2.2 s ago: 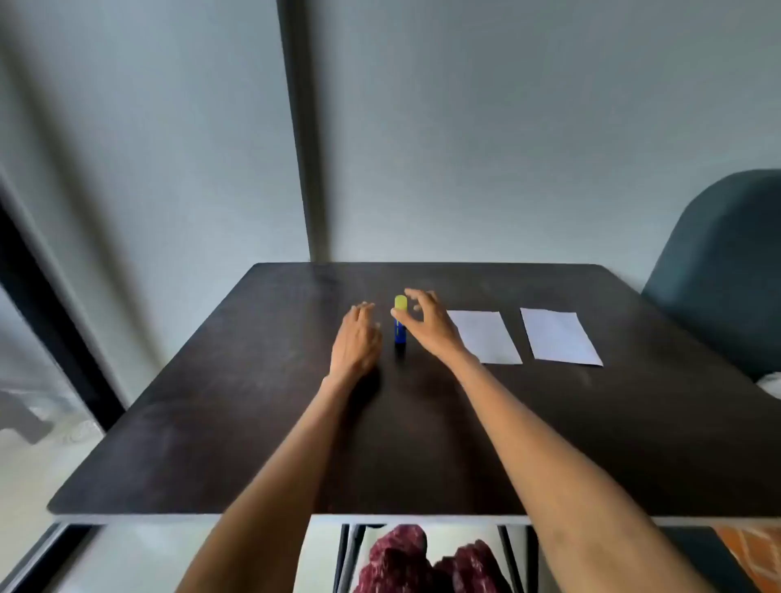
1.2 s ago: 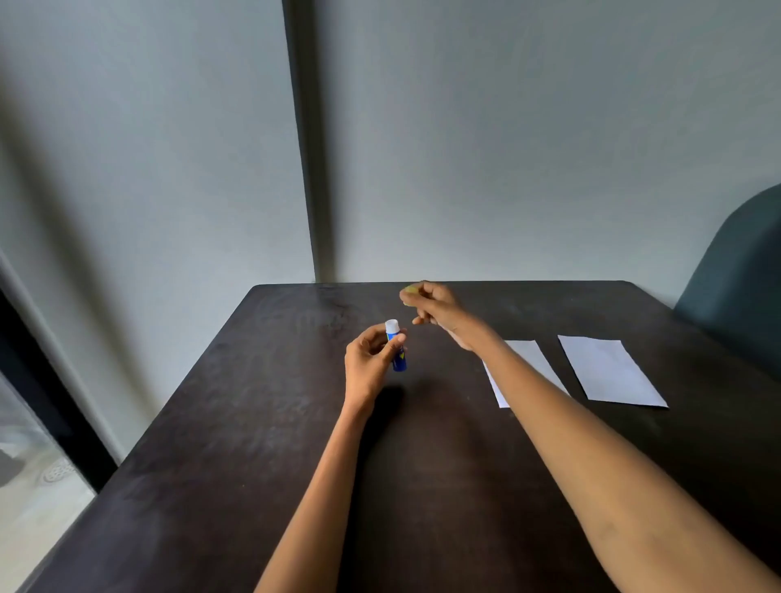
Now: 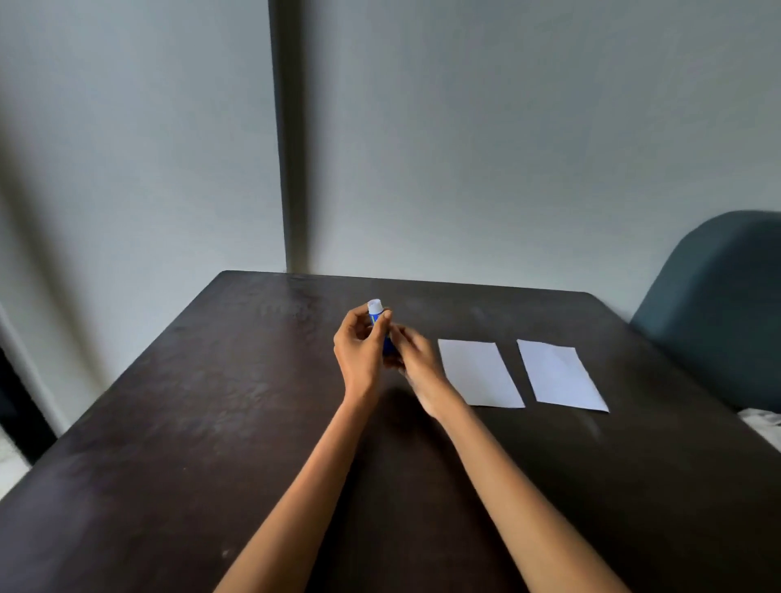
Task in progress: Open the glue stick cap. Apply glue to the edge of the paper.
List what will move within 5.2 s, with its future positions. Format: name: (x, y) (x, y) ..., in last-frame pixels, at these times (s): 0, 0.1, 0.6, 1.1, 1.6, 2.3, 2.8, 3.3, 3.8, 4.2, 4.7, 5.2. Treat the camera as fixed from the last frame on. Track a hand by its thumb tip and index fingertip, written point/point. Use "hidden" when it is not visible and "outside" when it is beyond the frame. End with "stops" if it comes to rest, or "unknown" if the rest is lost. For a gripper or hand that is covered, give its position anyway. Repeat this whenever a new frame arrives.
blue glue stick: (382, 328) (396, 322) (428, 324) (429, 325) (423, 321) (420, 324) (424, 323) (420, 322) (413, 323) (418, 324) (397, 344) (397, 355)
left hand: (389, 312)/(383, 309) (403, 307)/(395, 305) (437, 317)/(434, 303) (435, 318)/(435, 304) (427, 314)/(426, 298) (423, 314)/(422, 301) (428, 313)/(425, 298) (422, 312)/(420, 299) (416, 312)/(415, 303) (419, 313)/(417, 303) (408, 343)/(400, 336) (401, 338)/(381, 321)
right hand: (391, 329)/(377, 330) (405, 329)/(393, 327) (429, 326)/(406, 323) (432, 323)/(407, 336) (432, 325)/(403, 324) (430, 326)/(406, 339) (433, 325)/(404, 336) (432, 327)/(399, 328) (425, 328)/(405, 348) (425, 329)/(400, 346) (401, 359)/(400, 353) (414, 365)/(416, 336)

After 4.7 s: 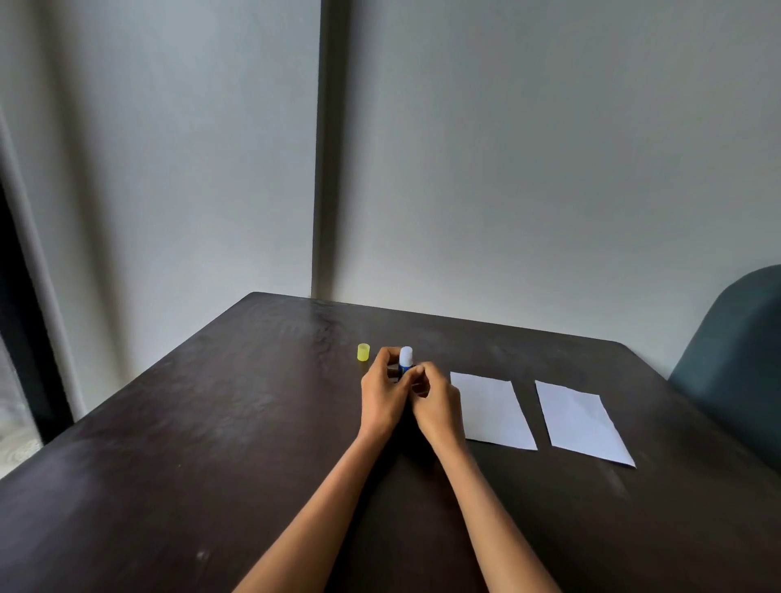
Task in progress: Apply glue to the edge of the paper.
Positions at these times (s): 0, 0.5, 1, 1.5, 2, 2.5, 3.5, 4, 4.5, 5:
blue glue stick: (405, 369) (404, 380) (404, 380) (404, 380) (404, 380) (403, 379) (369, 394) (362, 404) (379, 396) (415, 385)
white paper sheet: (492, 410) (492, 410) (488, 408) (476, 420) (416, 469) (406, 472) (412, 470) stops
left hand: (416, 369)/(409, 361) (408, 361)/(390, 343) (464, 402)/(462, 399) (459, 436)/(459, 414) (357, 435)/(356, 424) (348, 425)/(362, 429) (326, 429)/(345, 435) (326, 446)/(350, 444) stops
right hand: (408, 386)/(408, 379) (420, 392)/(425, 363) (515, 426)/(503, 410) (507, 404)/(518, 397) (435, 438)/(433, 421) (389, 383)/(404, 384) (359, 385)/(363, 381) (349, 397)/(360, 391) (366, 392)/(377, 389) (405, 376)/(418, 380)

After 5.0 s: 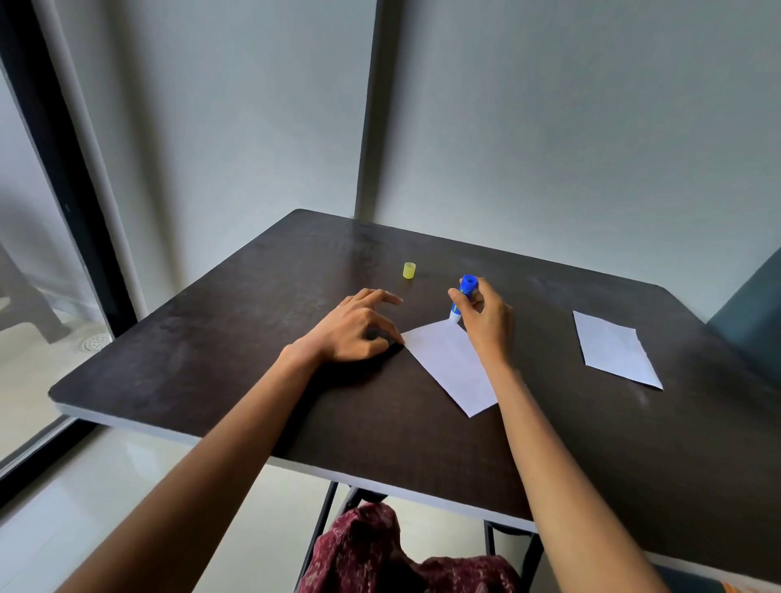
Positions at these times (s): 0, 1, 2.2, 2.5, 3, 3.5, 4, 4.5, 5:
blue glue stick: (463, 300) (473, 297) (455, 290) (461, 296) (489, 306) (493, 309) (496, 302) (485, 299) (478, 305)
white paper sheet: (458, 364) (451, 364) (453, 353) (446, 343) (432, 333) (430, 333) (426, 329) (433, 335) (425, 335)
left hand: (385, 342)/(403, 344) (388, 316)/(396, 313) (442, 336)/(441, 321) (431, 328)/(428, 313) (416, 321)/(410, 308) (415, 321)/(407, 310) (461, 337)/(468, 335) (457, 343)/(467, 328) (452, 326)/(455, 321)
right hand: (454, 290)/(464, 296) (472, 284)/(474, 288) (450, 284)/(458, 278) (454, 289)/(462, 280) (485, 299)/(489, 286) (490, 301)/(494, 286) (492, 293)/(502, 283) (483, 295)/(491, 283) (473, 301)/(480, 287)

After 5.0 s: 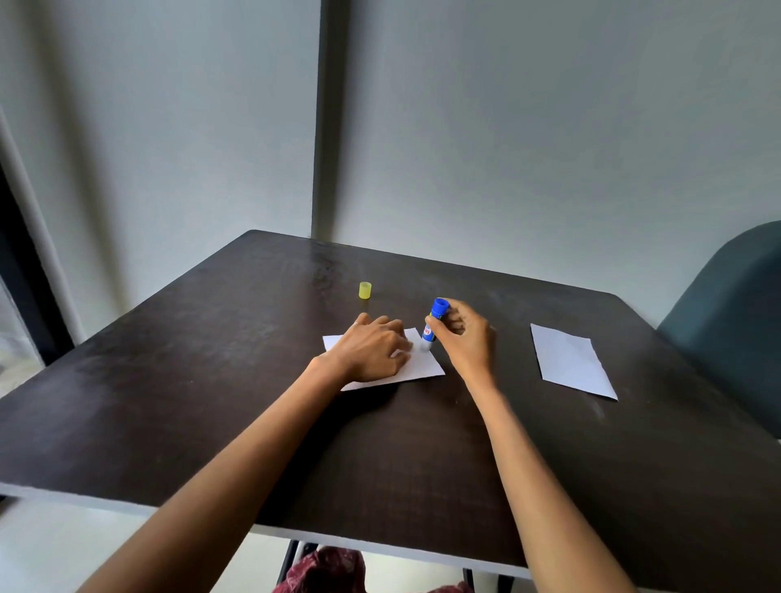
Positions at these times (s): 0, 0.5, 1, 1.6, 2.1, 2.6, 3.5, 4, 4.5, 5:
blue glue stick: (433, 324) (434, 327) (445, 318) (443, 318) (437, 322) (431, 332) (435, 339) (443, 337) (430, 334) (446, 321)
white paper sheet: (381, 358) (372, 356) (381, 366) (406, 376) (406, 374) (387, 355) (383, 350) (383, 350) (387, 358) (386, 356)
left hand: (408, 347)/(413, 341) (405, 356)/(392, 337) (408, 347)/(409, 320) (410, 370)/(425, 352) (412, 368)/(418, 346) (392, 347)/(390, 327) (394, 348)/(384, 329) (392, 349)/(383, 331) (396, 356)/(393, 336) (397, 354)/(393, 334)
right hand: (429, 320)/(436, 305) (431, 323)/(436, 307) (443, 314)/(451, 298) (442, 314)/(451, 298) (433, 318)/(442, 300) (430, 326)/(431, 307) (434, 331)/(428, 312) (441, 325)/(439, 309) (427, 325)/(429, 308) (445, 311)/(449, 302)

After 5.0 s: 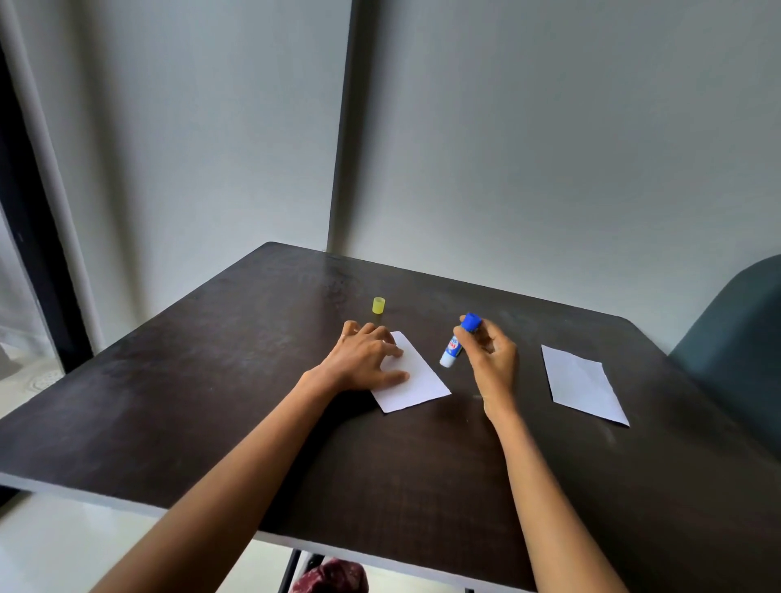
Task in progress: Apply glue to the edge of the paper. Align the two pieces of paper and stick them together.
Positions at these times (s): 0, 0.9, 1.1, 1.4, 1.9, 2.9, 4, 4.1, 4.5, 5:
blue glue stick: (459, 340) (428, 295) stops
white paper sheet: (582, 384) (582, 384) (582, 384) (582, 384) (582, 382) (459, 331) (422, 312) (419, 318) (437, 324) (420, 334)
left hand: (409, 370)/(405, 349) (416, 276)/(435, 296) (410, 276)/(428, 291) (417, 276)/(426, 286) (562, 358)/(555, 353) (433, 326)/(432, 321) (392, 319)/(392, 324) (389, 321)/(390, 329) (382, 355)/(355, 338) (370, 344)/(361, 331)
right hand: (458, 329)/(462, 321) (419, 306)/(423, 305) (418, 309)/(422, 302) (422, 318)/(442, 296) (616, 385)/(605, 366) (495, 335)/(491, 320) (449, 328)/(443, 325) (445, 326)/(441, 326) (454, 331)/(451, 330) (442, 332)/(441, 334)

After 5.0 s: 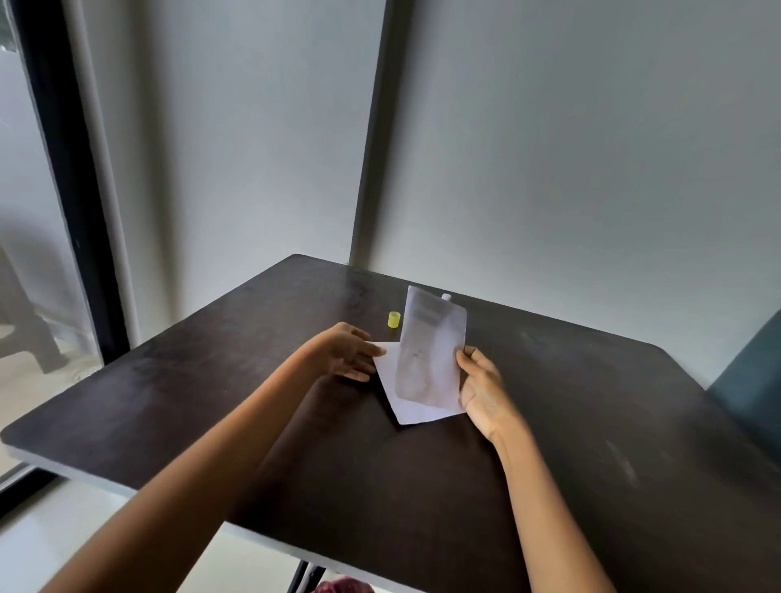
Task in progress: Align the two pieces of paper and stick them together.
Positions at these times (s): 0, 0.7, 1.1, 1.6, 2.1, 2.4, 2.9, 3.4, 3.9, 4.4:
white paper sheet: (409, 391) (420, 362) (396, 359) hidden hidden hidden hidden hidden hidden hidden
white paper sheet: (431, 350) (460, 337) (434, 358) (427, 361) (428, 361) (428, 362) (426, 351) (427, 351) (425, 355) (432, 369)
left hand: (381, 357)/(373, 343) (390, 346)/(387, 347) (392, 345)/(393, 346) (392, 342)/(393, 345) (392, 341)/(394, 344) (394, 343)/(393, 345) (393, 338)/(395, 336) (393, 339)/(395, 337) (396, 335)/(397, 337) (408, 345)/(401, 349)
right hand: (453, 349)/(452, 351) (480, 347)/(477, 343) (463, 353)/(456, 353) (454, 355)/(449, 355) (455, 357)/(450, 356) (456, 356)/(451, 355) (452, 356)/(465, 345) (452, 361)/(453, 354) (447, 357)/(447, 354) (453, 353)/(460, 381)

